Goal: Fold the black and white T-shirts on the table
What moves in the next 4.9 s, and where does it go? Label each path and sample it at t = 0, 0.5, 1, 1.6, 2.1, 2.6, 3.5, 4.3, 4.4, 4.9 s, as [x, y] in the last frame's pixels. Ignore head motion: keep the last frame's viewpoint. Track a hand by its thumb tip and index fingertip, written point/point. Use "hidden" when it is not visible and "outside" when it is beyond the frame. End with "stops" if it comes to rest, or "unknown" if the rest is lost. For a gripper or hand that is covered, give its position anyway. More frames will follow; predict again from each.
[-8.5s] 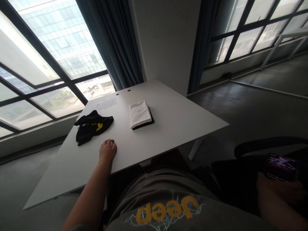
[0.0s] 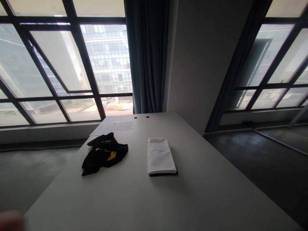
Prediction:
white T-shirt: [160, 156] [158, 153] [160, 153] [142, 158] [139, 163] [136, 161] [144, 168] [146, 168] [148, 165] [111, 124]

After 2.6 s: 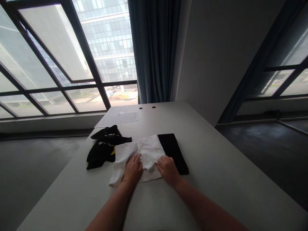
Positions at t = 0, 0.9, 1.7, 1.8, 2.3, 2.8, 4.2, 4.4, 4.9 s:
white T-shirt: [141, 157] [149, 167] [151, 167] [153, 163] [111, 118] hidden [103, 138] stops
black T-shirt with red print: [174, 152] [174, 152] [174, 152] [174, 152] [174, 152] [174, 152] [169, 153] [170, 164] [172, 185]
left hand: [140, 163]/[142, 155] [145, 188]/[142, 195] [142, 164]/[143, 165] [138, 156]/[139, 157] [95, 87]/[92, 90] unknown
right hand: [156, 163]/[158, 166] [180, 178]/[172, 168] [183, 183]/[179, 181] [184, 183]/[180, 178] [187, 181]/[183, 176] [185, 181]/[182, 181] [182, 167]/[178, 162] [178, 180]/[174, 173] [169, 201]/[162, 188]

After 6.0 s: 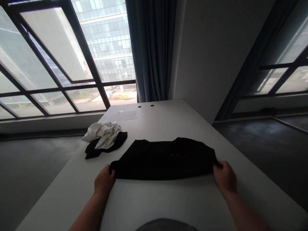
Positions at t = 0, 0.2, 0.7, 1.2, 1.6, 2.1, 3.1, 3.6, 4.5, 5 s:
black T-shirt with red print: [164, 160] [161, 163] [160, 160] [163, 170] [164, 175] [164, 177] [166, 193] [173, 200] [100, 114] [102, 139]
left hand: [113, 169]/[113, 171] [104, 177]/[104, 179] [144, 169]/[147, 160] [143, 181]/[147, 181] [142, 189]/[145, 190] [141, 187]/[142, 187] [158, 179]/[157, 159] [173, 206]/[175, 188] [91, 96]/[86, 96] [118, 142]/[111, 134]
right hand: [213, 163]/[215, 164] [212, 164]/[212, 158] [174, 166]/[171, 157] [181, 183]/[177, 185] [186, 193]/[179, 188] [181, 185]/[177, 177] [168, 179]/[165, 183] [176, 170]/[172, 170] [191, 173]/[189, 172] [186, 172]/[183, 168]

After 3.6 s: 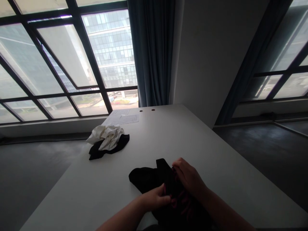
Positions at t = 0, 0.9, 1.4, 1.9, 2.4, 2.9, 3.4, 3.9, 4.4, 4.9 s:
black T-shirt with red print: [173, 192] [105, 115] [105, 140] stops
left hand: [173, 199]/[176, 185] [99, 99]/[93, 99] [120, 143]/[114, 135] [124, 147]/[120, 137] [139, 155]/[141, 145] [154, 175]/[155, 165] [152, 183]/[156, 171] [150, 185]/[155, 174] [151, 185]/[154, 174] [151, 179]/[152, 168]
right hand: [176, 165]/[172, 166] [191, 172]/[189, 171] [186, 171]/[183, 167] [165, 164]/[162, 155] [168, 167]/[162, 161] [166, 177]/[159, 168] [171, 182]/[163, 174] [172, 184]/[165, 175] [172, 185]/[165, 176] [168, 183]/[164, 170]

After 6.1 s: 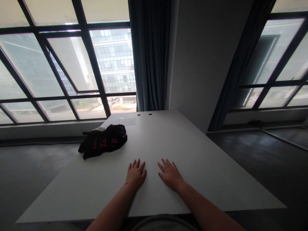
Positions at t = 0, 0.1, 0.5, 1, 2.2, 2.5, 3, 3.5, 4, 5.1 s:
black T-shirt with red print: [104, 141] [104, 141] [104, 141] [104, 141] [104, 141] [104, 141] [105, 139] [106, 139] [112, 141] [121, 157]
left hand: [145, 170]/[144, 162] [145, 171]/[144, 162] [144, 171]/[144, 163] [144, 171]/[144, 163] [117, 149]/[113, 144] [115, 154]/[111, 149] [111, 152]/[107, 143] [111, 142]/[109, 136] [116, 156]/[114, 154] [135, 165]/[133, 158]

